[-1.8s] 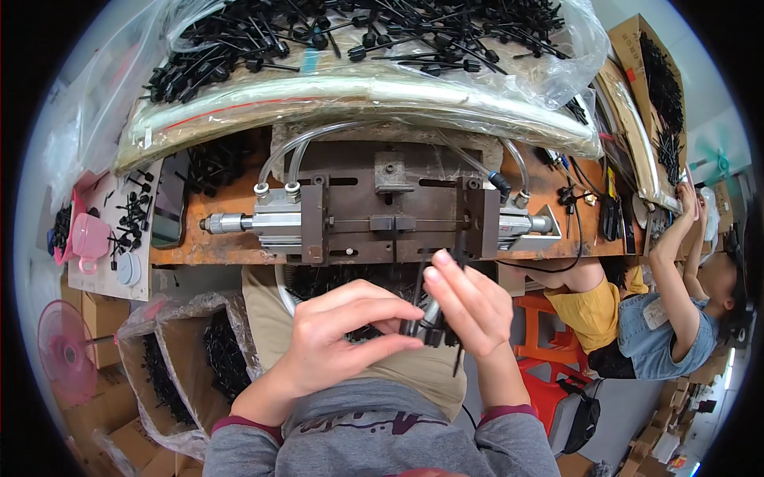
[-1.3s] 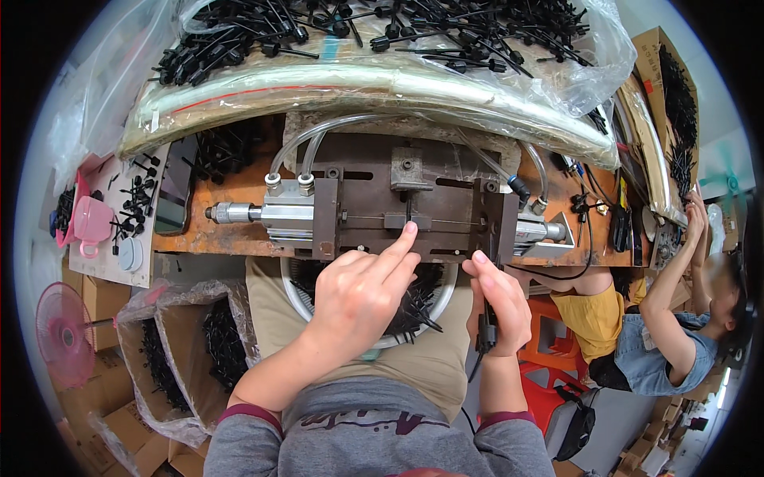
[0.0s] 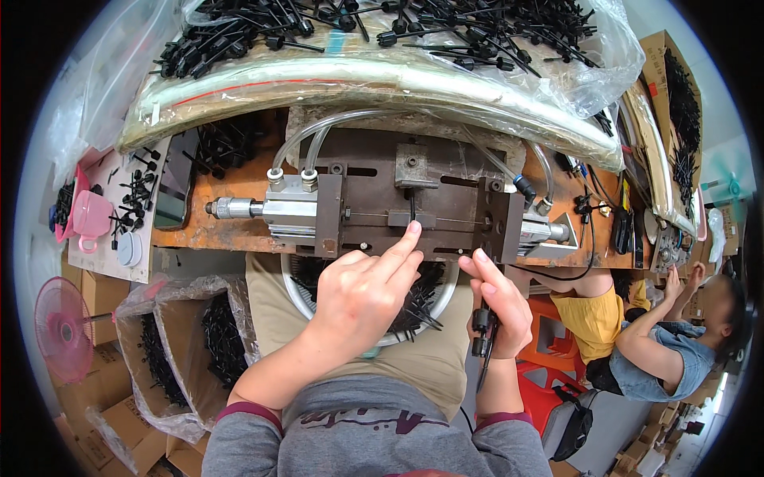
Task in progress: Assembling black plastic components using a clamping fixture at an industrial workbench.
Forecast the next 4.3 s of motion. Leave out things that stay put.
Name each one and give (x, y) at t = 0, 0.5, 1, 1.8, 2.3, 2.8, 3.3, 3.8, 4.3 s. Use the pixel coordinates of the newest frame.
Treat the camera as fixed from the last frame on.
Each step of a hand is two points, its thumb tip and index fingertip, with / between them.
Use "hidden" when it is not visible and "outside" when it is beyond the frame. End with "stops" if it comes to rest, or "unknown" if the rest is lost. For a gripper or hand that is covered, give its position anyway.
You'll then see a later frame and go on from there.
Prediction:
bunch of black plastic stems: (483, 330) (466, 322) (435, 339) (462, 337) (463, 342) (437, 316) (512, 316) (485, 301) (464, 300)
black plastic stem with cap: hidden (427, 252) (345, 329) hidden hidden hidden hidden hidden hidden
black plastic stem with cap: hidden hidden hidden hidden hidden (373, 334) (405, 215) (408, 206) (409, 208)
left hand: (407, 279)/(410, 259) (418, 293)/(424, 273) (412, 342)/(418, 310) (382, 267)/(388, 252) (382, 264)/(392, 248) (401, 336)/(420, 309) (394, 285)/(401, 265) (403, 277)/(406, 258) (400, 279)/(404, 256)
right hand: (463, 283)/(486, 278) (463, 284)/(476, 276) (425, 308)/(432, 289) (446, 299)/(467, 283) (452, 302)/(471, 285) (452, 304)/(471, 281) (539, 310)/(486, 321) (488, 305)/(472, 296) (465, 299)/(459, 298)

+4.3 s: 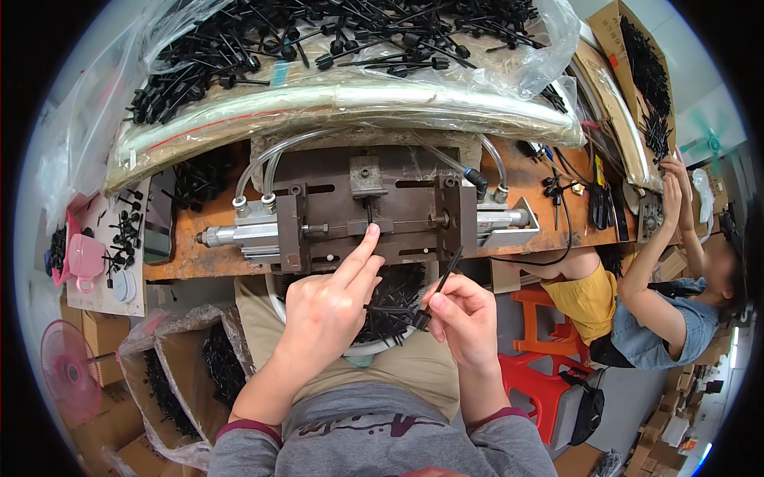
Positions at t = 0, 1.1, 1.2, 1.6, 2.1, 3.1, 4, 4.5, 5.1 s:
bunch of black plastic stems: (434, 297) (414, 311) (414, 310) (417, 313) (413, 315) (399, 308) (250, 291) hidden hidden
black plastic stem with cap: (370, 217) (352, 405) (357, 405) (363, 407) (358, 408) hidden hidden hidden hidden
left hand: (371, 285)/(371, 263) (383, 368)/(399, 352) (382, 360)/(393, 343) (381, 358)/(394, 346) (377, 359)/(390, 344) (374, 290)/(375, 261) (247, 316)/(262, 321) (280, 357)/(294, 363) (184, 325)/(179, 313)
right hand: (434, 296)/(429, 296) (445, 257)/(419, 269) (446, 261)/(416, 278) (444, 269)/(416, 281) (432, 279)/(410, 292) (403, 314)/(406, 296) (248, 284)/(243, 274) (283, 192)/(277, 211) (130, 94)/(147, 89)

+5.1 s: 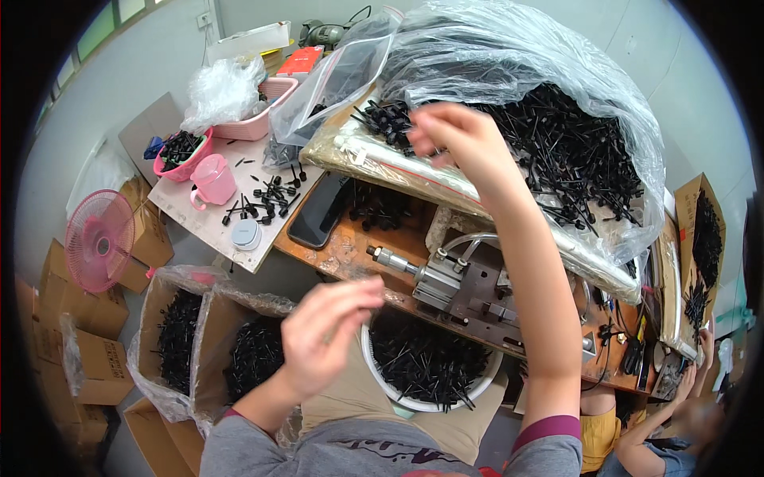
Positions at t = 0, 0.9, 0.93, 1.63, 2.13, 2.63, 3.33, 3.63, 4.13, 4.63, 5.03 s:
black plastic stem with cap: hidden hidden hidden (495, 307) (483, 320) (489, 317) (498, 307) (497, 307) (499, 306) hidden hidden
bunch of black plastic stems: hidden hidden hidden hidden hidden (633, 213) (641, 235) (602, 303) (537, 364) (524, 363) (536, 365)
black plastic stem with cap: hidden hidden hidden hidden hidden hidden hidden hidden hidden (501, 334) (501, 313)
left hand: (360, 308)/(374, 298) (517, 192)/(523, 183) (517, 193)/(523, 184) (467, 328)/(490, 320) (461, 345)/(478, 334) (472, 356)/(486, 343) (479, 350)/(490, 338) (477, 351)/(488, 338) (479, 351)/(488, 338) (495, 385)/(511, 370) (481, 357)/(492, 343)
right hand: (418, 118)/(412, 118) (523, 353)/(520, 343) (523, 353)/(521, 343) (533, 191)/(531, 187) (546, 185)/(545, 181) (625, 203)/(627, 200) (644, 227)/(644, 218) (618, 298)/(615, 288) (526, 356)/(529, 359) (511, 357)/(512, 358) (537, 369)/(540, 352)

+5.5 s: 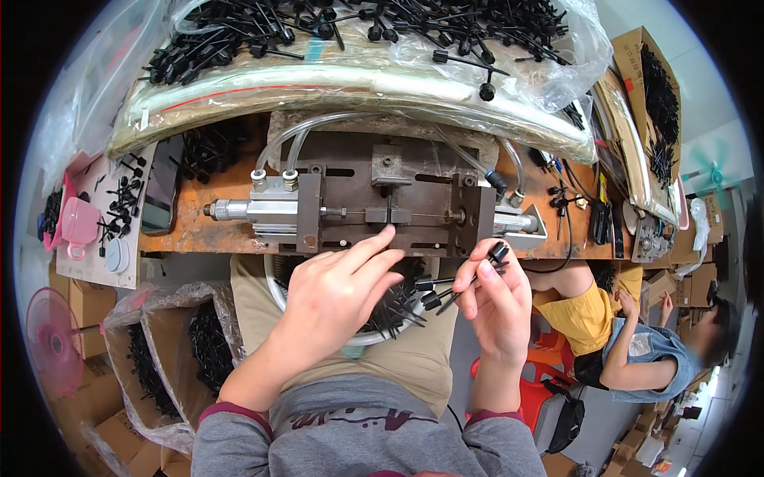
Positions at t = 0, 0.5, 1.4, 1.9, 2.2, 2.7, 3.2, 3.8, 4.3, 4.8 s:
bunch of black plastic stems: (460, 284) (388, 306) (318, 281) (316, 263) (335, 261) (328, 271) (356, 257) (392, 207) (389, 217) hidden
black plastic stem with cap: (495, 254) (540, 255) (391, 206) (383, 228) hidden hidden hidden hidden hidden hidden
black plastic stem with cap: hidden hidden hidden hidden (396, 253) (391, 207) (386, 224) hidden hidden hidden
pair of black plastic stems: (473, 72) (473, 72) (473, 72) (473, 72) (473, 72) (473, 72) (473, 72) (470, 67) (436, 262) (464, 274)
left hand: (387, 280)/(396, 252) (392, 309)/(407, 284) (316, 286)/(335, 286) (331, 281)/(343, 273) (342, 280)/(359, 263) (352, 310)/(342, 229) (363, 309)/(355, 276) (388, 276)/(390, 256) (402, 293)/(400, 261) (393, 294)/(391, 269)
right hand: (485, 264)/(474, 253) (512, 252)/(506, 238) (386, 273)/(388, 254) (373, 307)/(379, 285) (382, 311)/(387, 294) (386, 272)/(389, 256) (470, 159)/(476, 140) (486, 74)/(471, 50) (448, 251)/(437, 218) (453, 260)/(447, 234)

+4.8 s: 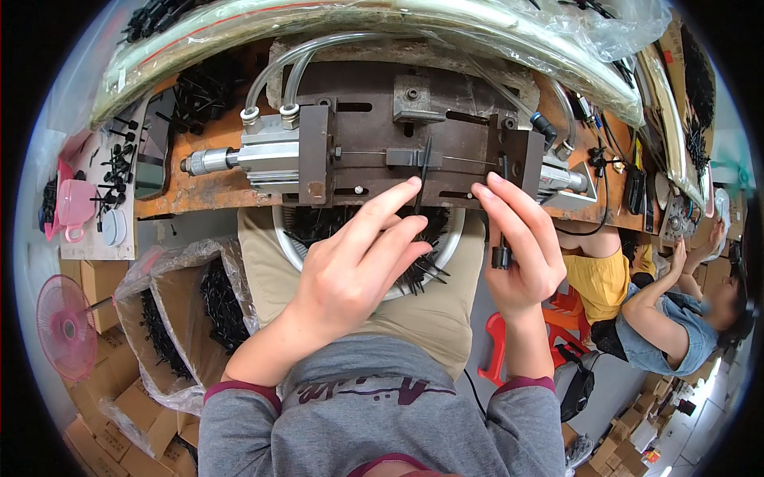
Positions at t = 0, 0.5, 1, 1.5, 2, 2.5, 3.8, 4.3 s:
pair of black plastic stems: (503, 233) (504, 257) (463, 207) (451, 195) (419, 154) (417, 148) hidden hidden
black plastic stem with cap: (421, 185) (416, 150) (416, 149) (417, 148) hidden hidden hidden hidden
left hand: (418, 251)/(417, 222) (417, 226)/(413, 204) (420, 225)/(415, 201) (415, 226)/(409, 201) (394, 318)/(394, 297) (391, 311)/(392, 291) (375, 302)/(393, 260) (374, 304)/(394, 264)
right hand: (489, 215)/(486, 184) (465, 288)/(506, 198) (443, 253)/(454, 233) (443, 243)/(448, 224) (417, 235)/(413, 213) (416, 228)/(414, 208) outside outside

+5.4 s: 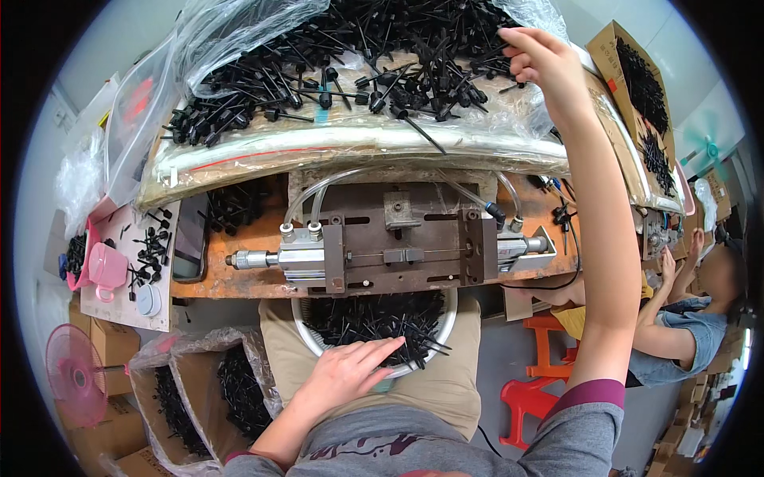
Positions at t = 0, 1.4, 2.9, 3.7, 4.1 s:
black plastic stem with cap: hidden (402, 151) (403, 243) hidden hidden
bunch of black plastic stems: hidden hidden (458, 85) (449, 304) (475, 289)
black plastic stem with cap: hidden hidden hidden (419, 296) (400, 267)
left hand: (390, 372)/(401, 339) (376, 175)/(368, 165) (403, 305)/(404, 289) (411, 314)/(406, 285) (399, 323)/(403, 299)
right hand: (506, 35)/(503, 37) (409, 305)/(408, 290) (468, 83)/(449, 68) (444, 295)/(408, 261) (452, 277)/(446, 258)

